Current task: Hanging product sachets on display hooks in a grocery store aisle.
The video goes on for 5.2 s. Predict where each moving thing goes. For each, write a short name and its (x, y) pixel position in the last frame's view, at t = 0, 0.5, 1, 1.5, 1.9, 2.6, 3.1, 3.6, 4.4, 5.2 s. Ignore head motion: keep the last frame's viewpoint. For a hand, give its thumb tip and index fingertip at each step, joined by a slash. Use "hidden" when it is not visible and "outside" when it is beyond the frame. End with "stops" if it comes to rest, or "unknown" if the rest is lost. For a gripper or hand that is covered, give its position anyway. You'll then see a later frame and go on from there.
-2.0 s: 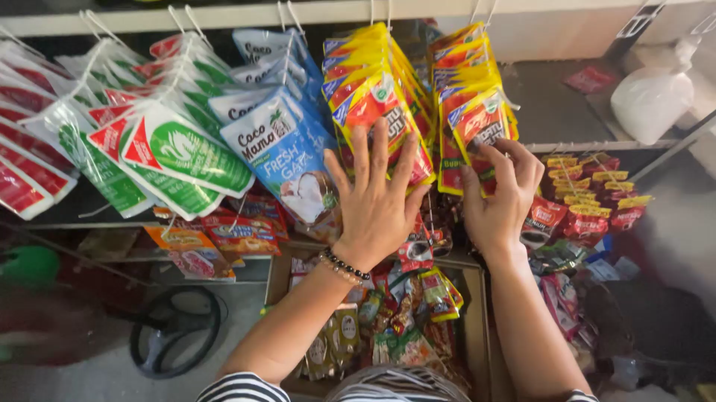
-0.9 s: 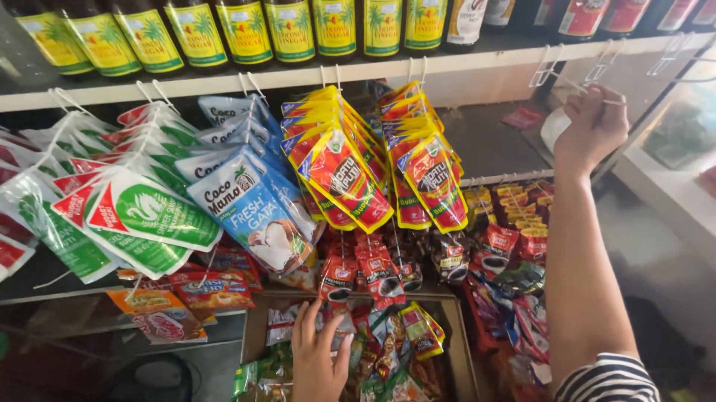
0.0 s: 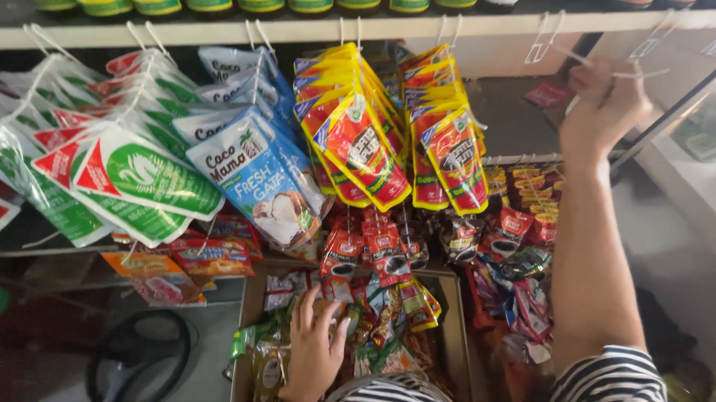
yellow patis sachet: (324, 339) (324, 339) (324, 339) (324, 339) (324, 339) (326, 339) (322, 340) (346, 362) (481, 376) outside
left hand: (346, 322)/(336, 304) (338, 341)/(329, 322) (319, 371)/(312, 357) outside (377, 400)/(371, 392) (343, 359)/(347, 360) (346, 351)/(346, 352) (366, 400)/(370, 392) (465, 356)/(459, 319) (712, 154)/(707, 148)

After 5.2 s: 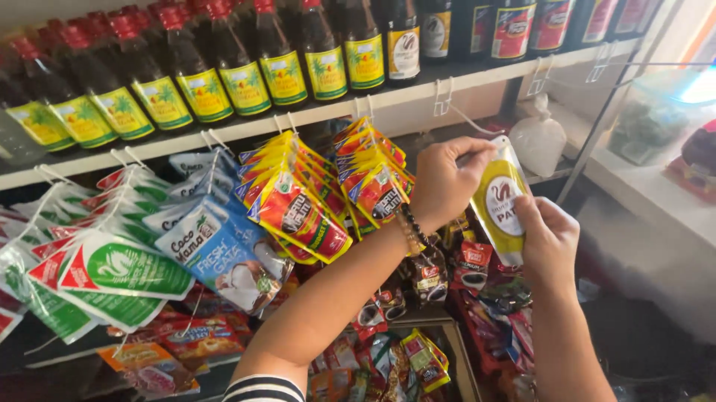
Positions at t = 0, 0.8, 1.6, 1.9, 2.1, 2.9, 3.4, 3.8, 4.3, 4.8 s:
yellow patis sachet: (503, 203) (448, 145) (432, 147) stops
yellow patis sachet: (273, 379) (273, 379) (273, 379) (273, 379) (273, 379) (273, 379) (294, 401) (235, 392) outside (334, 391)
left hand: (492, 151)/(494, 148) (501, 165)/(499, 128) (476, 259)/(470, 225) (435, 348)/(434, 331) (390, 399)/(390, 385) outside outside outside outside (411, 364)/(417, 355)
right hand: (524, 199)/(510, 206) (483, 169)/(474, 176) (461, 172)/(463, 171) (475, 250)/(488, 238) (447, 310)/(460, 296) outside outside outside outside/(358, 395) (421, 397)/(433, 372)

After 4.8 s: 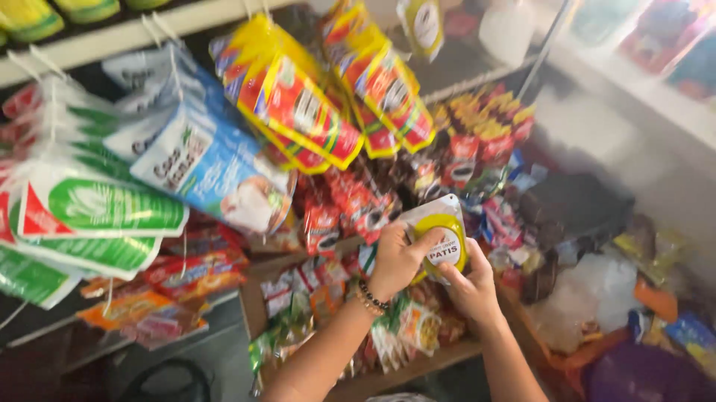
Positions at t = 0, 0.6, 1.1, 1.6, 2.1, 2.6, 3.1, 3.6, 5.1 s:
yellow patis sachet: (440, 238) (542, 79) (545, 50) (530, 55) outside outside (462, 18) stops
yellow patis sachet: (318, 337) (318, 337) (318, 337) (318, 337) (318, 337) (318, 337) (318, 337) (318, 337) (345, 333)
left hand: (442, 232)/(444, 224) (544, 3)/(536, 10) outside outside (484, 29)/outside (462, 34)/outside (488, 139)/(489, 108) (410, 299)/(407, 257) outside/(342, 380)
right hand: (440, 264)/(447, 242) (542, 100)/(532, 98) (545, 70)/(531, 70) (524, 69)/(508, 72) (474, 36)/(464, 39) (451, 41)/(445, 45) (475, 118)/(471, 110) (407, 263)/(400, 258) (341, 349)/(351, 350)

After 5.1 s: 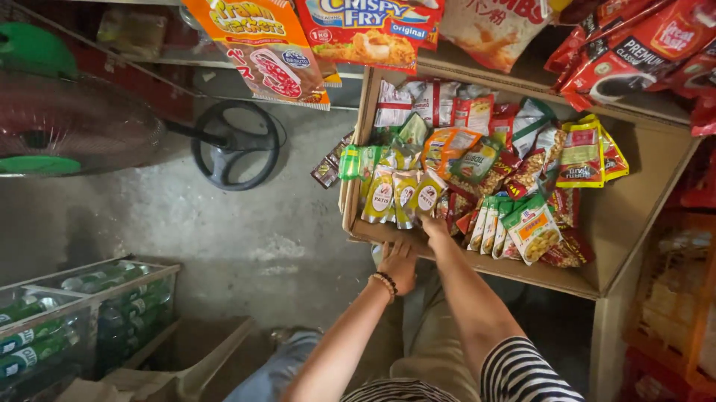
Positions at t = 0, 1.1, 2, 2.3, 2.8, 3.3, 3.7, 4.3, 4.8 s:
yellow patis sachet: (427, 197) (615, 255) hidden hidden hidden hidden hidden hidden hidden
left hand: (414, 276)/(413, 245) (583, 183)/(578, 178) unknown
right hand: (417, 210)/(424, 214) (549, 254)/(537, 243) outside unknown

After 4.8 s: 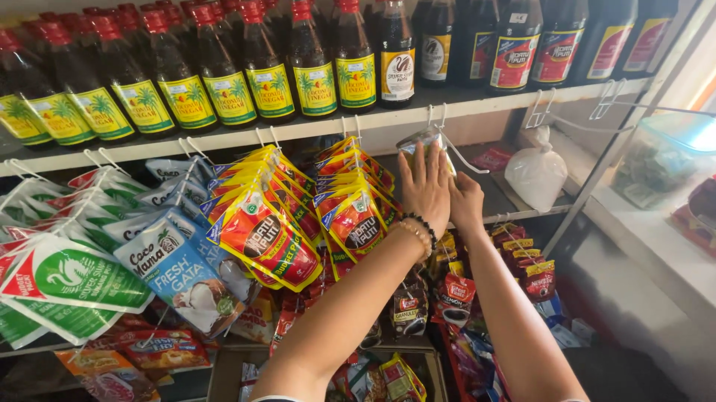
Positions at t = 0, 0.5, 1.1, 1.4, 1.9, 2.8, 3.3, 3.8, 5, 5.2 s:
yellow patis sachet: (431, 154) (447, 157) stops
yellow patis sachet: outside outside outside outside outside outside outside (512, 323) (542, 251) (539, 251)
left hand: (442, 185)/(442, 149) (451, 249)/(449, 218) outside/(337, 398) outside outside outside outside/(408, 387) (499, 292)/(505, 280) (563, 177)/(546, 186) (561, 180)/(545, 186)
right hand: (448, 175)/(452, 175) (451, 221)/(448, 217) (351, 388)/(350, 390) outside outside outside outside (534, 339)/(520, 322) (575, 279)/(577, 231) (571, 279)/(573, 232)

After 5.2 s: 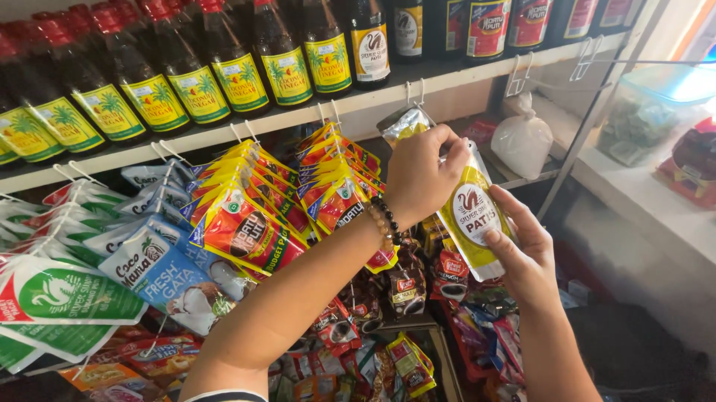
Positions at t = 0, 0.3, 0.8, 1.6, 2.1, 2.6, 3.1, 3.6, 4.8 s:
yellow patis sachet: (474, 212) (468, 211) (415, 130) (419, 158) stops
left hand: (467, 144)/(458, 151) (462, 166)/(451, 143) (432, 180)/(438, 134) (437, 228)/(436, 193) (388, 342)/(380, 300) outside/(295, 394) outside outside outside
right hand: (487, 234)/(492, 191) (477, 227)/(482, 187) (436, 185)/(443, 147) (442, 197)/(441, 186) (394, 296)/(392, 287) (321, 378)/(315, 378) outside outside outside

